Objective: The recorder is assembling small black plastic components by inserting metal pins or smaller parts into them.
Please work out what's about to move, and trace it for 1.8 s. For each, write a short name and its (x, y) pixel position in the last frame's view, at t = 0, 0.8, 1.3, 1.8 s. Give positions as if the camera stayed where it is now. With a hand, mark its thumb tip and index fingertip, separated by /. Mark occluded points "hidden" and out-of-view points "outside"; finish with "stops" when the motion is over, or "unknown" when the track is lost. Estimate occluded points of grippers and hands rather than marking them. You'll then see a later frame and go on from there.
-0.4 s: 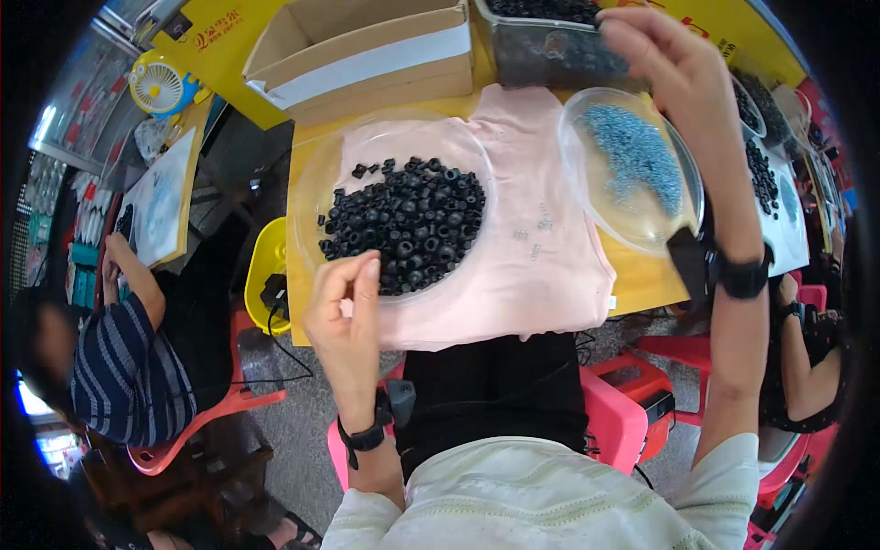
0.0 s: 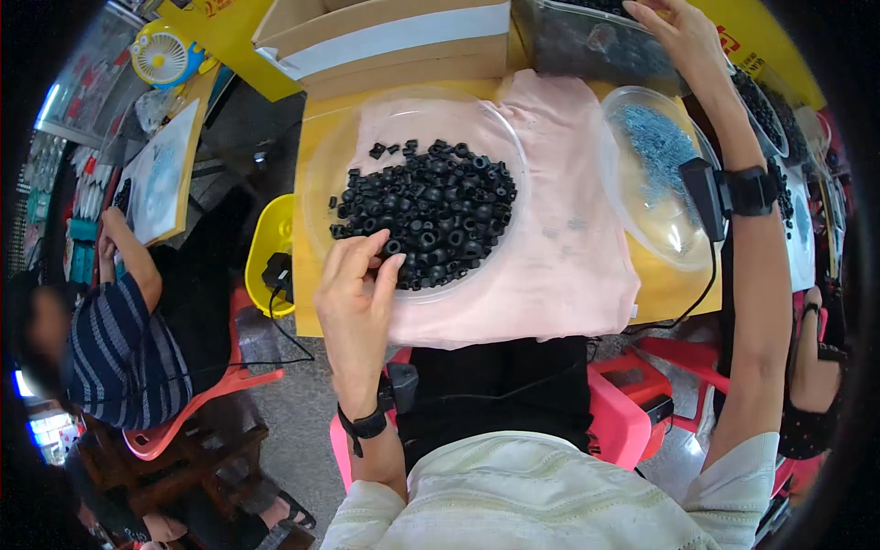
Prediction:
small black plastic cap: hidden (462, 306) (512, 329) (539, 338)
left hand: (394, 262)/(384, 241) (453, 319)/(453, 289) (506, 343)/(500, 308) (533, 351)/(525, 304)
right hand: (634, 7)/outside (574, 263)/(567, 255) (574, 252)/(567, 243) (600, 323)/(590, 317)

